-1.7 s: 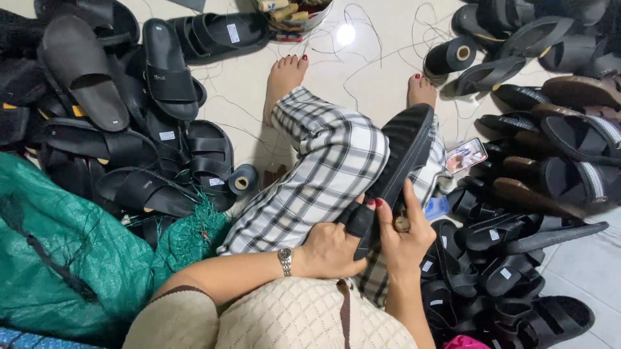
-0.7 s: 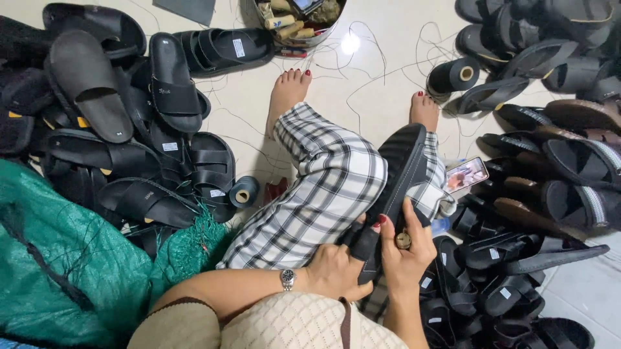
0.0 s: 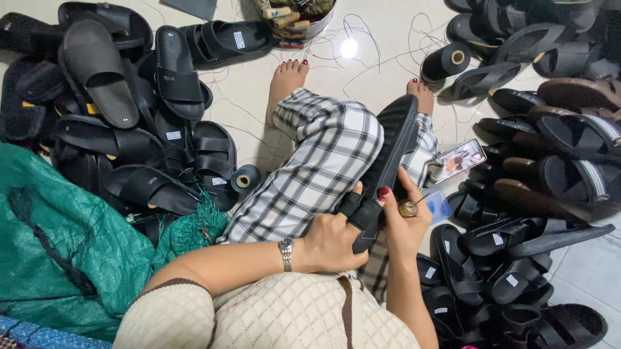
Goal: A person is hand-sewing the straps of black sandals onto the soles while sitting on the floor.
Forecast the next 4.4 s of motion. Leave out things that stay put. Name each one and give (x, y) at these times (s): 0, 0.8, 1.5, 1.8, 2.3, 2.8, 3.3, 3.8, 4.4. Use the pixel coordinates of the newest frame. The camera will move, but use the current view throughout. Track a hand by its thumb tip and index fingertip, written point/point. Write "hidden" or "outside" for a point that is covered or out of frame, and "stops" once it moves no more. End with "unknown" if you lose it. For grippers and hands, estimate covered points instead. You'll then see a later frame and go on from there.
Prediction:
black sandal with white stitching: (386, 167) (378, 159) (382, 165) (380, 163) (380, 162) (383, 155) stops
wooden-handled sewing awl: (408, 208) (423, 215) (395, 231) (391, 233) (380, 231) (380, 230) (381, 228) (382, 230) hidden
sewing thread: hidden hidden (364, 221) (361, 221) (368, 188) (367, 203) (366, 221) (357, 222) (349, 224)
left hand: (372, 247)/(354, 232) (310, 209)/(297, 203) (343, 239)/(356, 186) (344, 239)/(345, 196) (349, 237)/(328, 210) (336, 236)/(327, 216) (315, 242)/(308, 244) (304, 267)/(312, 260) (332, 234)/(335, 224)
right hand: (381, 191)/(401, 172) (397, 210)/(426, 182) (387, 238)/(373, 223) (386, 244)/(369, 220) (383, 241)/(363, 217) (366, 232)/(369, 205) (364, 246)/(356, 236) (364, 236)/(347, 231) (387, 245)/(374, 222)

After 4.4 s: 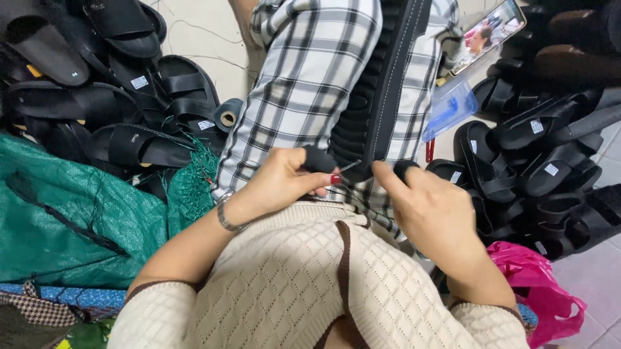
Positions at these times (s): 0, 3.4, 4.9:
sewing thread: (349, 167) (560, 222) (576, 212)
left hand: (330, 181)/(334, 169) (290, 116)/(298, 97) (263, 109)/(267, 88)
right hand: (398, 187)/(380, 161) outside (588, 249)/(584, 249)

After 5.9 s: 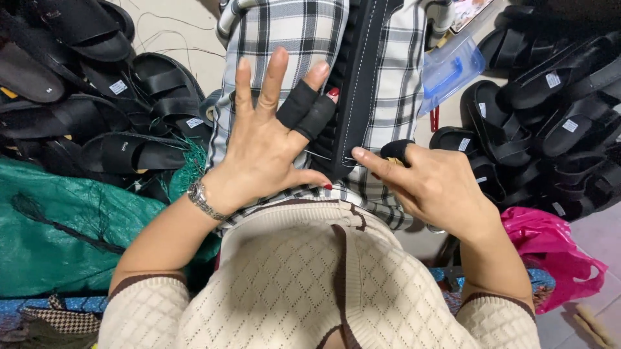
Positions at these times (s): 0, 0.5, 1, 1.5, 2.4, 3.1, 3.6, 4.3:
black sandal with white stitching: (359, 70) (352, 72) (358, 71) (352, 50) (356, 67) (368, 71) (360, 68) (360, 68)
wooden-handled sewing awl: (393, 162) (387, 165) hidden hidden (413, 189) hidden hidden (399, 196)
sewing thread: (325, 158) (322, 155) (328, 159) (335, 163) (343, 162) (345, 168) (323, 148) hidden
left hand: (321, 184)/(337, 93) (344, 174)/(338, 99) (344, 174)/(337, 112) (297, 200)/(311, 188) (319, 195)/(291, 122) (319, 181)/(321, 159) (193, 140)/(181, 117) (321, 177)/(334, 156)
right hand: (385, 172)/(358, 150) (389, 180)/(357, 147) (364, 175)/(352, 154) (361, 173)/(358, 158) (369, 201)/(395, 165) (382, 176)/(377, 158) unknown

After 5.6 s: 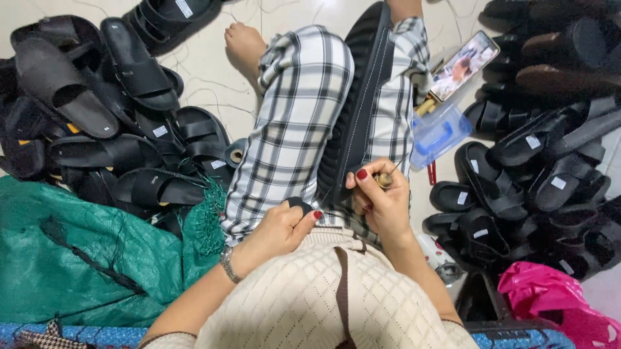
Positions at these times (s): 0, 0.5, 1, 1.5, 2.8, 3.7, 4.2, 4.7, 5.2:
black sandal with white stitching: (359, 102) (359, 109) (358, 105) (353, 114) (354, 118) (358, 118) (354, 111) stops
left hand: (314, 218)/(301, 232) (316, 217)/(305, 230) (314, 216)/(306, 228) (312, 217)/(300, 230) (323, 214)/(322, 153) (328, 212)/(336, 141) (338, 203)/(330, 149) (334, 205)/(331, 146) (331, 205)/(329, 148)
right hand: (364, 170)/(366, 175) (367, 171)/(369, 176) (365, 172)/(366, 177) (361, 175)/(362, 178) (379, 201)/(371, 173) (378, 196)/(353, 176) (369, 200)/(347, 174) (356, 189)/(346, 174) (368, 196)/(345, 174)

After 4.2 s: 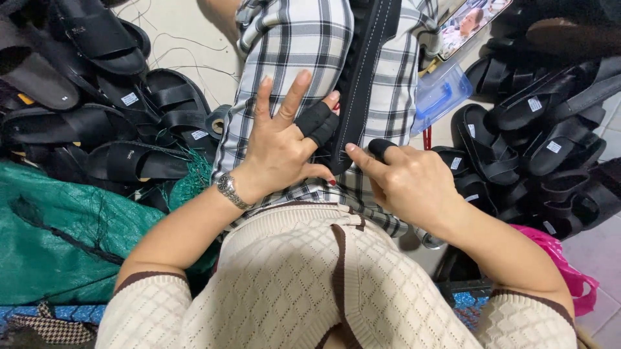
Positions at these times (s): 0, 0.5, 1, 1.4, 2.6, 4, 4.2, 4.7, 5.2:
wooden-handled sewing awl: hidden hidden hidden hidden hidden (586, 194) (400, 176) (432, 118) hidden
sewing thread: hidden hidden hidden hidden hidden (374, 162) (354, 159) (338, 163) (353, 150)
left hand: (344, 177)/(335, 116) (338, 178)/(336, 112) (335, 178)/(333, 114) (334, 180)/(334, 113) (340, 180)/(314, 163) (233, 146)/(232, 124) (316, 187)/(289, 188) (327, 188)/(293, 194) (160, 123)/(132, 116)
right hand: (378, 173)/(354, 145) (364, 161)/(354, 146) (377, 170)/(353, 145) (377, 169)/(350, 147) (400, 188)/(374, 165) (564, 164)/(583, 143) (380, 177)/(377, 156) (402, 107)/(396, 116) (449, 145)/(439, 115)

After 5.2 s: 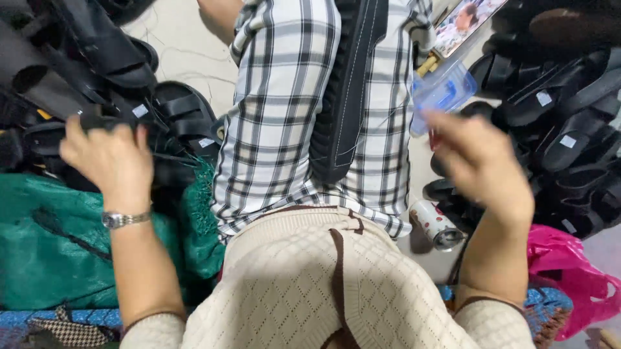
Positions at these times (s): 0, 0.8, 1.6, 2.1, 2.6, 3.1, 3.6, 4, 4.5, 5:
wooden-handled sewing awl: hidden hidden hidden hidden (421, 190) (389, 184) (556, 160) (384, 180) (434, 143) (469, 110)
sewing thread: (344, 151) (320, 167) hidden hidden (336, 162) (346, 161) (396, 154) (347, 167) hidden hidden
left hand: (160, 132)/(133, 127) (318, 192)/(332, 106) (321, 182)/(312, 129) (321, 173)/(318, 160) (323, 190)/(298, 142) (340, 186)/(325, 133) (232, 141)/(219, 158) (322, 183)/(296, 183) (330, 181)/(296, 176) (232, 186)/(224, 194)
right hand: (440, 142)/(427, 112) (380, 166)/(350, 148) (354, 165)/(346, 150) (356, 161)/(357, 152) (387, 201)/(393, 165) (389, 188)/(388, 183) (549, 128)/(550, 125) (380, 180)/(374, 155) (409, 148)/(406, 149) (443, 108)/(442, 97)

